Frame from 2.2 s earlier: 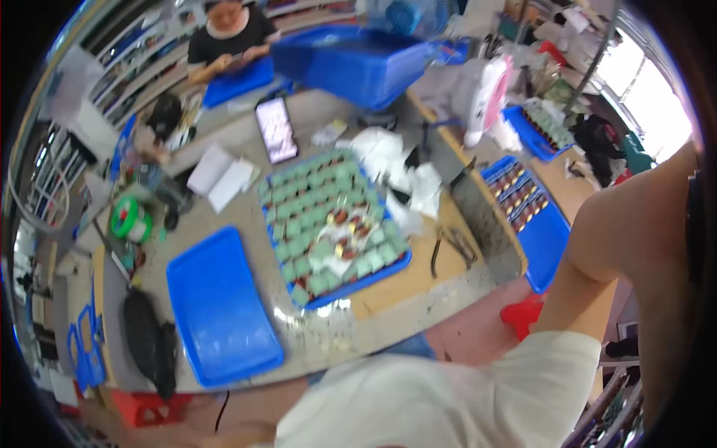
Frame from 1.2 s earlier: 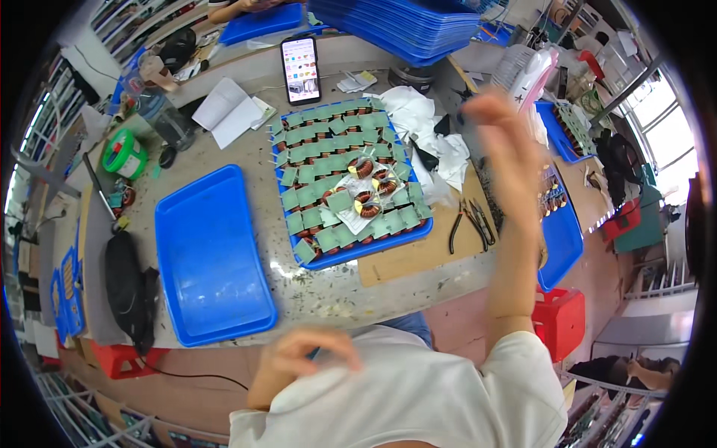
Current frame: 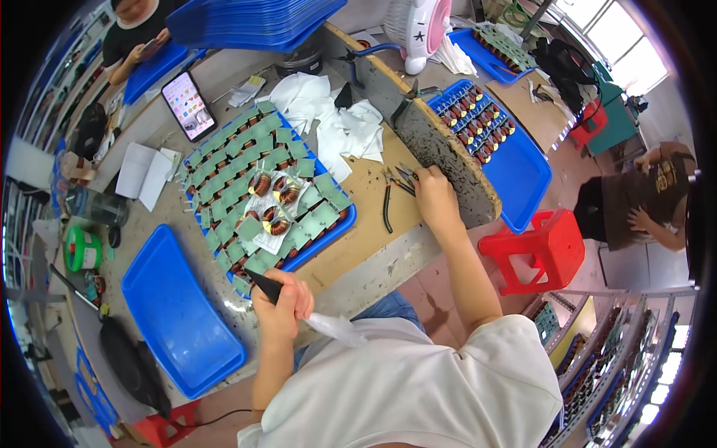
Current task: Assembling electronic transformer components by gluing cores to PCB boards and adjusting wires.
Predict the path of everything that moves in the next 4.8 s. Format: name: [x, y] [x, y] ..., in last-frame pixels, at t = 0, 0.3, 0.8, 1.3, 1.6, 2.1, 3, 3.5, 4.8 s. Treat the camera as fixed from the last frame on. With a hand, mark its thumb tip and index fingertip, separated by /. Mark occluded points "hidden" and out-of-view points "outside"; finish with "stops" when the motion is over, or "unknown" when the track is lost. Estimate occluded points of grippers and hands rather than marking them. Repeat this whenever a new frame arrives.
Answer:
black cone-shaped glue bag: [272, 290] [309, 281] [354, 256] [357, 263] [348, 264] [347, 266] [337, 274] [318, 280] [325, 290]
black needle-nose pliers: [408, 179] [399, 171] [395, 218] [379, 227] [372, 229] [392, 227] [364, 241] [346, 285] [337, 285]
left hand: [289, 278]/[294, 289] [324, 270]/[326, 278] [364, 259]/[347, 253] [374, 276]/[361, 260] [365, 267]/[355, 258] [364, 270]/[352, 261] [350, 279]/[354, 260] [328, 283]/[337, 243] [335, 289]/[352, 246]
right hand: [419, 182]/[420, 175] [410, 175]/[412, 170] [365, 235]/[362, 228] [368, 239]/[369, 221] [358, 251]/[358, 233] [369, 227]/[370, 225] [361, 245]/[353, 235] [367, 256]/[370, 277] [363, 246]/[367, 277]

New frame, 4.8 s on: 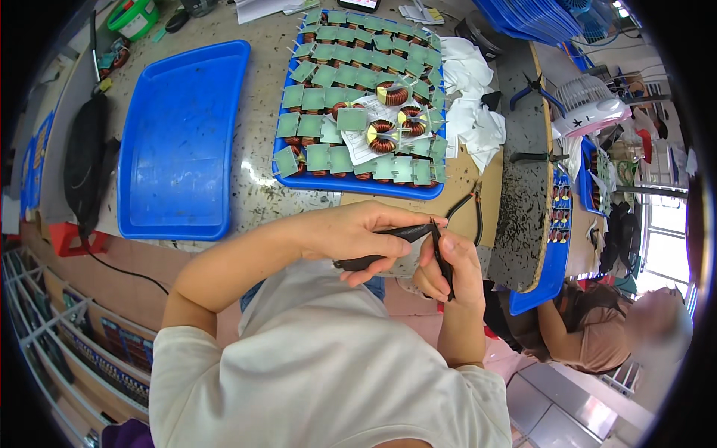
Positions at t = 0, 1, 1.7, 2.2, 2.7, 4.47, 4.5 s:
black cone-shaped glue bag: [387, 241] [485, 206] [515, 211] [513, 216] [546, 241] [517, 243] [519, 245]
black needle-nose pliers: [441, 258] [475, 170] stops
copper toroidal coil on green board: [382, 137] [384, 139] [401, 155] [399, 181] [423, 208] [407, 166] [406, 167]
left hand: [401, 249]/[435, 223] [377, 156]/[384, 116] [369, 147]/[411, 147] [352, 161]/[410, 167] [408, 200]/[431, 186] [393, 190]/[397, 141] [395, 194]/[398, 142]
right hand: [453, 234]/[431, 260] [500, 224]/[478, 192] [525, 232]/[504, 210] [531, 237]/[521, 194] [557, 284]/[566, 231] [528, 273]/[537, 238] [525, 279]/[537, 243]

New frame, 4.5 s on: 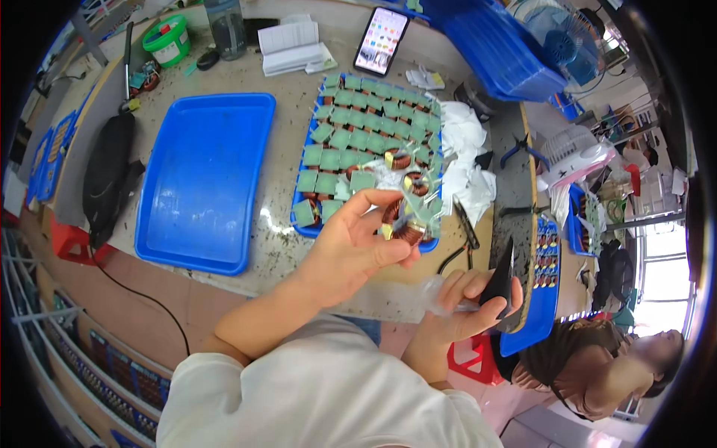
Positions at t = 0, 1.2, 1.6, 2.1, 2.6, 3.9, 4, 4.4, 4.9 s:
black cone-shaped glue bag: [500, 282] [470, 290] [452, 301] [444, 302] [442, 306] [448, 304] [447, 304] [451, 303] [454, 304]
copper toroidal coil on green board: [408, 222] [409, 217] [405, 238] [409, 251] stops
left hand: [400, 242]/[402, 201] [399, 247]/[398, 207] [410, 272]/[384, 217] [418, 289]/[389, 224] [413, 291]/[385, 224] [413, 298]/[389, 222] [412, 298]/[389, 221] [412, 300]/[387, 216] [410, 299]/[386, 215]
right hand: [506, 310]/[516, 280] [460, 323]/[496, 287] [416, 332]/[473, 308] [406, 314]/[463, 313] [405, 321]/[459, 321] [419, 328]/[473, 315] [419, 330]/[473, 315] [427, 331]/[474, 315] [430, 330]/[476, 316]

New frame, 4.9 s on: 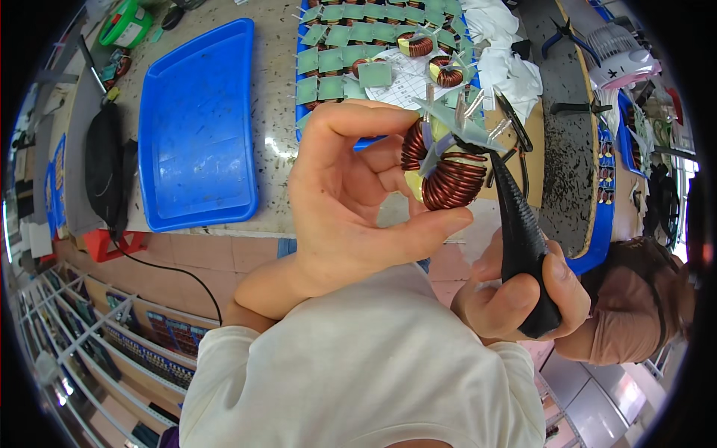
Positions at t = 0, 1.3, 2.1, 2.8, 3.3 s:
black cone-shaped glue bag: [523, 246] [512, 248] stops
right hand: [488, 284]/[557, 270] [465, 270]/[540, 268] [470, 275]/[541, 275] [472, 281]/[536, 275] [473, 274]/[542, 275]

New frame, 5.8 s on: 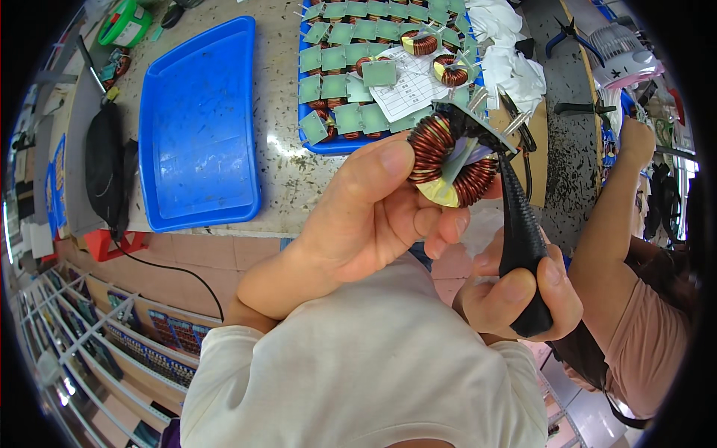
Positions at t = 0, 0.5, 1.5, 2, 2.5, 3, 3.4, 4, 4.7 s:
black cone-shaped glue bag: [523, 249] [550, 157] [565, 164] [568, 234] [503, 245] [506, 247] [503, 243] [508, 237] [501, 240]
copper toroidal coil on green board: [454, 159] [425, 142] [442, 138] [436, 140] [432, 160] [438, 166] [434, 164] [440, 156] [424, 155]
left hand: [392, 131]/[462, 141] [358, 117]/[434, 120] [426, 168]/[416, 92] [436, 191]/[407, 106] [457, 210]/[394, 120] [460, 214]/[403, 124] [459, 220]/[400, 122] [448, 222]/[400, 113] [433, 223]/[388, 115]
right hand: [492, 274]/[555, 272] [570, 159]/[561, 179] [589, 173]/[572, 201] [572, 295]/[597, 219] [454, 254]/[532, 259] [455, 258]/[530, 264] [452, 255]/[524, 260] [463, 253]/[533, 255] [462, 261]/[522, 249]

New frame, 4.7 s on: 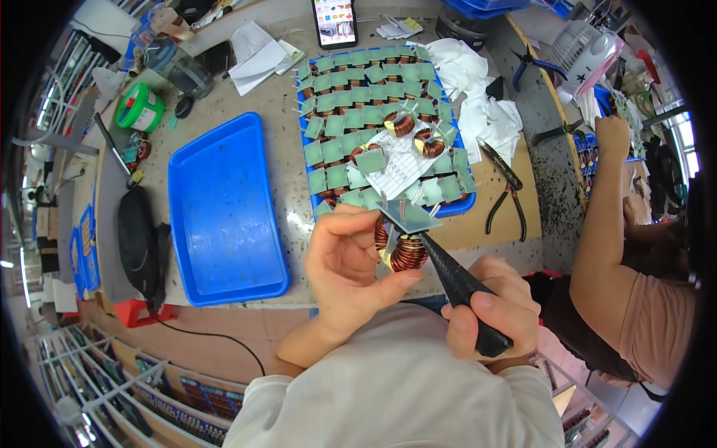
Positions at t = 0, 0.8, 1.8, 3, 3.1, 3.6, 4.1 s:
left hand: [417, 287]/[373, 215] [405, 288]/[365, 217] [401, 283]/[366, 216] [375, 259]/[393, 221] [375, 259]/[393, 221] [382, 258]/[396, 223] [362, 256]/[408, 220]

